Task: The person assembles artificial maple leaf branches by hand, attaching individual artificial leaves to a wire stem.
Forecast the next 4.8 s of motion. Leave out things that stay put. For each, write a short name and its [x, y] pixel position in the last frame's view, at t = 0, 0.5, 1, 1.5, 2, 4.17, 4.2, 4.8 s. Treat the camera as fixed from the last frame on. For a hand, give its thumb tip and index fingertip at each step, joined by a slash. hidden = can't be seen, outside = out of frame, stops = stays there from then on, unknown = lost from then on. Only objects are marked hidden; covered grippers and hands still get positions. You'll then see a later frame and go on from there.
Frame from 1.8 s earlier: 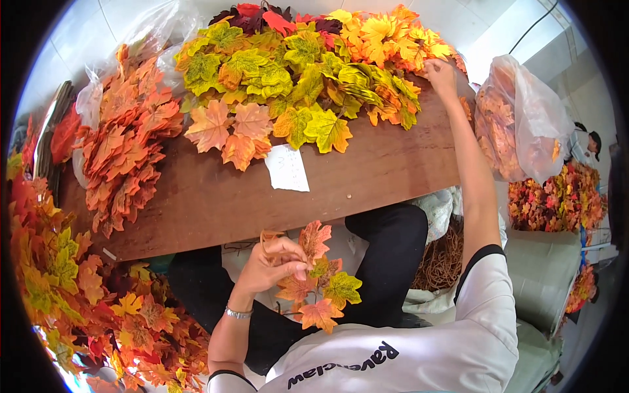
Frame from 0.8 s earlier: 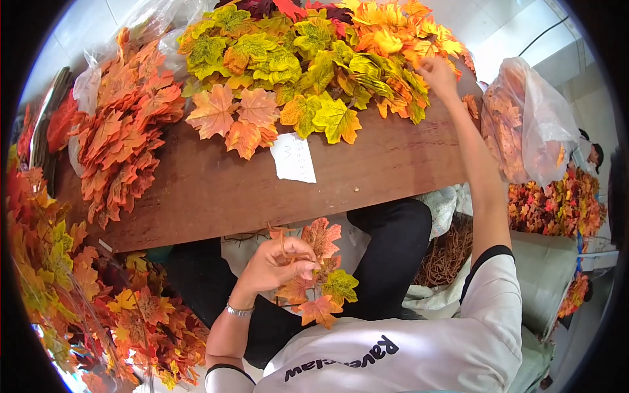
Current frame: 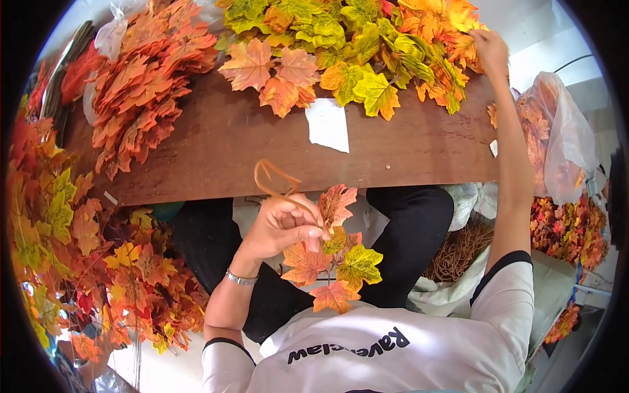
wire stem with maple leaves: [324, 246] [319, 242] [307, 249] [307, 251] [307, 249] [255, 239] [257, 236] [280, 225]
yellow maple leaf sprig: [462, 25] [416, 143] [313, 163] [315, 167] [317, 167] [255, 239] [257, 236] [293, 220]
peach-orange maple leaf sprig: [270, 65] [270, 65] [270, 65] [270, 65] [270, 65] [261, 66] [259, 68] [253, 67]
left hand: [318, 231]/[316, 224] [314, 214]/[308, 212] [304, 212]/[299, 207] [304, 214]/[300, 206] [305, 211]/[300, 198] [246, 209]/[245, 200] [247, 208]/[247, 199] [277, 197]/[279, 185]
right hand: [473, 30]/[475, 30] [391, 190]/[375, 176] [325, 187]/[316, 191] [324, 194]/[314, 195] [323, 193]/[317, 196] [278, 54]/[283, 46] [274, 55]/[279, 47] [276, 68]/[276, 59]

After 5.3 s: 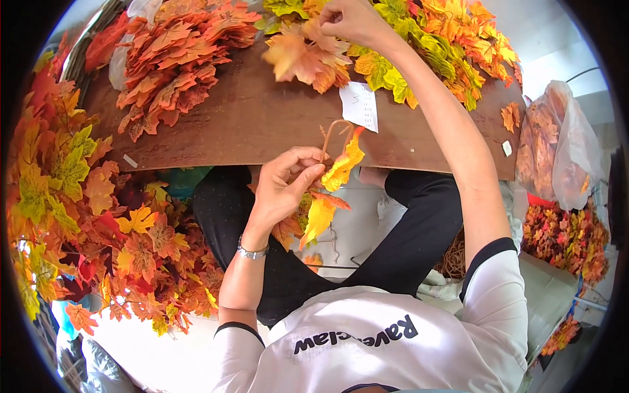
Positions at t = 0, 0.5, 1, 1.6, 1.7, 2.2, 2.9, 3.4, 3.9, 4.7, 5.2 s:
wire stem with maple leaves: [316, 195] [282, 193] [258, 169] [292, 192] [304, 196] [325, 205] [334, 204] [332, 210] [336, 208] [341, 205] [341, 203]
yellow maple leaf sprig: [329, 192] [274, 174] [205, 141] [293, 187] [310, 188] [324, 210] [333, 211] [333, 211] [342, 214] [351, 218] [346, 218]
peach-orange maple leaf sprig: [307, 47] [285, 72] [306, 44] [335, 11] [378, 21] [350, 153] [345, 123] [357, 139] [364, 134] [364, 137] [350, 139]
left hand: [319, 166]/[324, 156] [269, 156]/[272, 133] [206, 124]/[219, 106] [287, 158]/[289, 142] [302, 163]/[303, 147] [322, 174]/[325, 146] [335, 170]/[331, 163] [336, 179]/[334, 171] [342, 184]/[338, 176] [345, 191]/[341, 181] [341, 190]/[335, 176]
right hand: [327, 26]/[326, 20] [308, 54]/[303, 47] [326, 39]/[320, 33] [375, 8]/[366, 9] [399, 44]/[385, 31] [359, 164]/[350, 156] [358, 149]/[347, 159] [364, 170]/[351, 148] [366, 169]/[349, 154] [378, 165]/[351, 169] [371, 170]/[348, 160]

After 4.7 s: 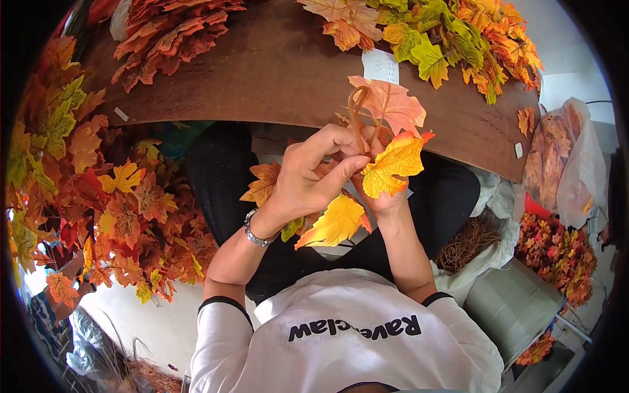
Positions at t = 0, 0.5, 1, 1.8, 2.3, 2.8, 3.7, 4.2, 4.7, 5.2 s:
wire stem with maple leaves: [354, 177] [354, 175] [357, 177] [361, 187] [373, 191] [361, 198] [323, 164] [312, 157] [318, 161] [320, 162]
yellow maple leaf sprig: [364, 193] [358, 192] [363, 194] [367, 223] [378, 224] [376, 228] [347, 193] [342, 181] [340, 183] [348, 184]
peach-orange maple leaf sprig: [388, 106] [372, 106] [373, 128] [362, 177] [377, 183] [373, 174] [345, 134] [334, 124] stops
left hand: [362, 161]/[359, 150] [359, 159]/[353, 143] [352, 151]/[350, 139] [325, 151]/[323, 144] [328, 171]/[347, 161] [335, 152]/[343, 141] [313, 134]/[312, 129] [312, 137]/[312, 136] [315, 137]/[315, 137] [312, 133]/[312, 132]
right hand: [400, 139]/[368, 138] [390, 143]/[365, 129] [371, 153]/[365, 130] [373, 178]/[356, 139] [370, 200]/[370, 155] [375, 193]/[343, 164] outside outside outside outside

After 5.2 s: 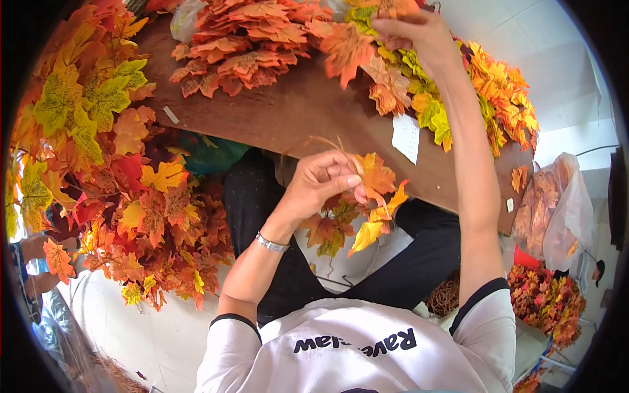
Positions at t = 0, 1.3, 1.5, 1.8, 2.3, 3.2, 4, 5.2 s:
wire stem with maple leaves: [359, 201] [363, 213] [362, 213] [364, 213] [367, 199] [373, 203] [385, 196] [380, 175]
red-orange veined maple leaf sprig: [359, 41] [397, 150] [395, 150] [402, 159] [391, 176] [388, 191] [402, 186] [403, 174]
left hand: [357, 177]/[356, 177] [367, 187]/[365, 180] [369, 187]/[367, 176] [372, 191]/[372, 181] [371, 190]/[370, 185] [358, 184]/[363, 179] [377, 189]/[377, 185] [386, 181]/[385, 184]
right hand: [385, 16]/[381, 23] [395, 180]/[378, 174] [393, 180]/[378, 174] [389, 186]/[378, 179] [379, 190]/[373, 184] [370, 216]/[362, 201] [389, 215]/[381, 203] [463, 4]/[466, 10]

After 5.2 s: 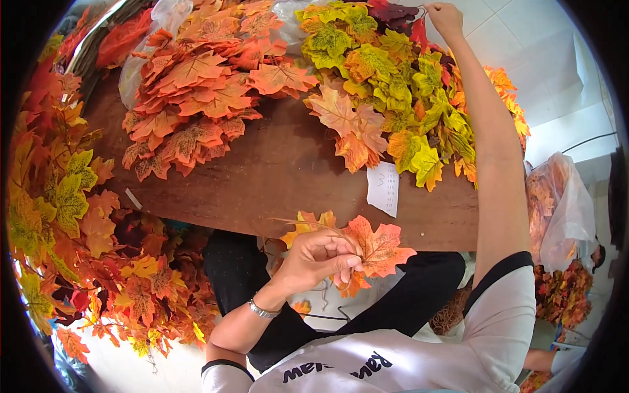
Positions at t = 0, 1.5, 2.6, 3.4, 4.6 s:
wire stem with maple leaves: [349, 251] [337, 274] [338, 275] [342, 274] [295, 293]
red and maroon maple leaf sprig: [411, 25] [386, 187] [386, 203] [392, 220] [309, 326]
left hand: [355, 258]/[355, 259] [351, 250]/[352, 243] [349, 246]/[350, 236] [339, 235]/[338, 233] [278, 290]/[280, 279]
right hand: [432, 7]/[436, 13] [373, 232]/[358, 236] [369, 245]/[359, 252] [361, 262]/[356, 256] [441, 176]/[438, 172]

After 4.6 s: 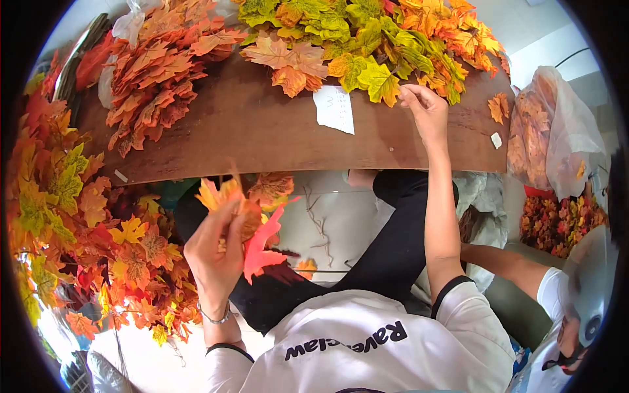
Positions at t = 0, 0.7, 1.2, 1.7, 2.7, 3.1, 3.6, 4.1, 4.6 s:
wire stem with maple leaves: [251, 216] [331, 247] [331, 222] [322, 234] [297, 221] [293, 222] [296, 219] [289, 220] [290, 221]
red and maroon maple leaf sprig: [270, 253] [336, 237] [335, 212] [340, 231] [263, 192] [252, 204] [279, 216] [256, 206] [261, 207]
yellow-green maple leaf sprig: [369, 79] [369, 79] [370, 77] [380, 83] [328, 158] [310, 181] [319, 179] [293, 143] [300, 151]
left hand: [234, 215]/[232, 202] [331, 241]/[342, 231] [328, 218]/[334, 212] [330, 220]/[337, 216] [283, 181]/[302, 182] [273, 192]/[298, 186] [293, 195]/[294, 185] [279, 190]/[284, 171] [264, 192]/[285, 176]
right hand: [404, 90]/[401, 87] [389, 68]/[388, 67] [405, 63]/[406, 70] [410, 60]/[415, 68] [339, 178]/[329, 166] [311, 189]/[314, 175] [333, 174]/[331, 171] [306, 172]/[296, 176] [305, 176]/[303, 183]

